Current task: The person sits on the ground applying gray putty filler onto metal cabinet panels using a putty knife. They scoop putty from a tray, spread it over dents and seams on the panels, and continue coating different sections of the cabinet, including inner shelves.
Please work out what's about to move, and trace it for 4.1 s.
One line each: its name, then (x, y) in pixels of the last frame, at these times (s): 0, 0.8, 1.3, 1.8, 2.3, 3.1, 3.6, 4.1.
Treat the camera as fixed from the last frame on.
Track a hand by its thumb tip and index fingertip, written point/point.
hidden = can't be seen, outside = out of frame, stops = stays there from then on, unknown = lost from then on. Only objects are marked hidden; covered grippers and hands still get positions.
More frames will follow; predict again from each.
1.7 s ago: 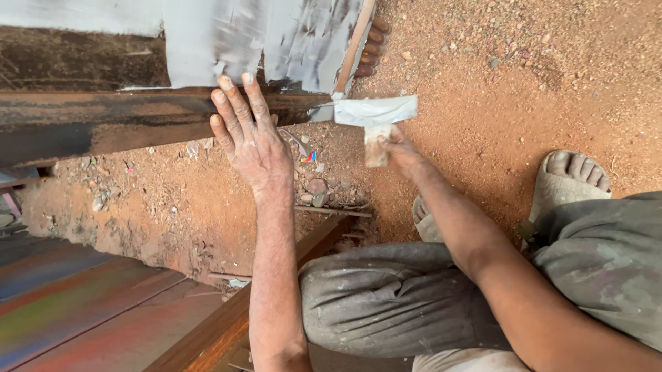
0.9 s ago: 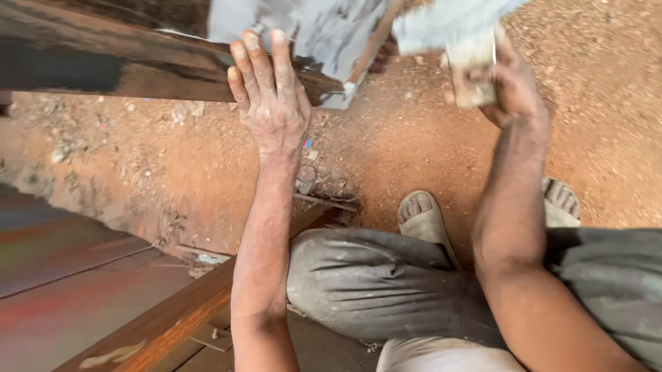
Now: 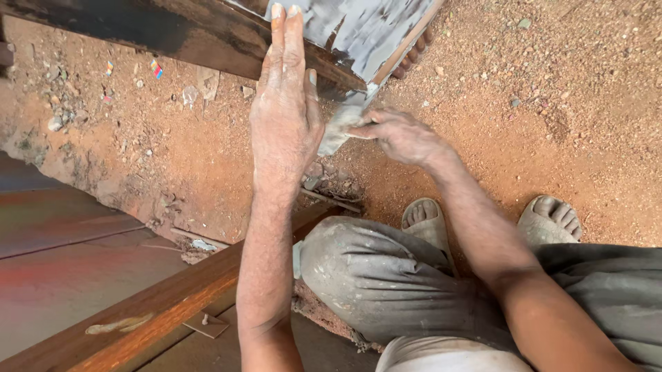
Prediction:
wide putty knife: (339, 129) outside hidden hidden hidden hidden hidden hidden
left hand: (310, 75)/(292, 23) outside unknown
right hand: (379, 135)/(341, 137) (634, 31)/outside unknown

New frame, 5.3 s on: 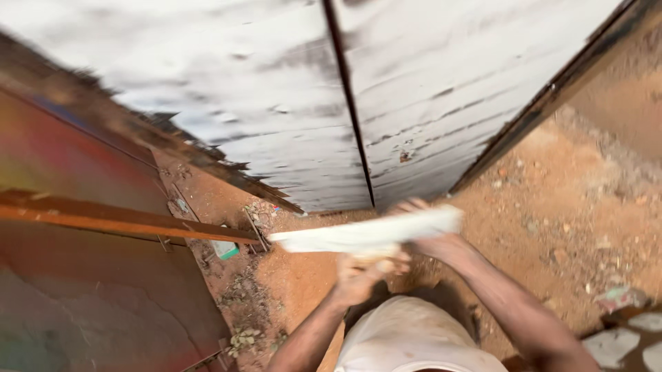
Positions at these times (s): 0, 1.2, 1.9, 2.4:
wide putty knife: (367, 236) (429, 229) (279, 163) (248, 142)
small brown scraper plate: hidden (372, 169) outside hidden
putty-coated metal cabinet door: (238, 98) (218, 91) (12, 98) (12, 98)
left hand: (388, 261)/(397, 247) (430, 273)/(443, 265) (297, 203)/(308, 201) (271, 177)/(285, 176)
right hand: (397, 233)/(387, 220) (388, 159)/(370, 136) (519, 18)/outside outside

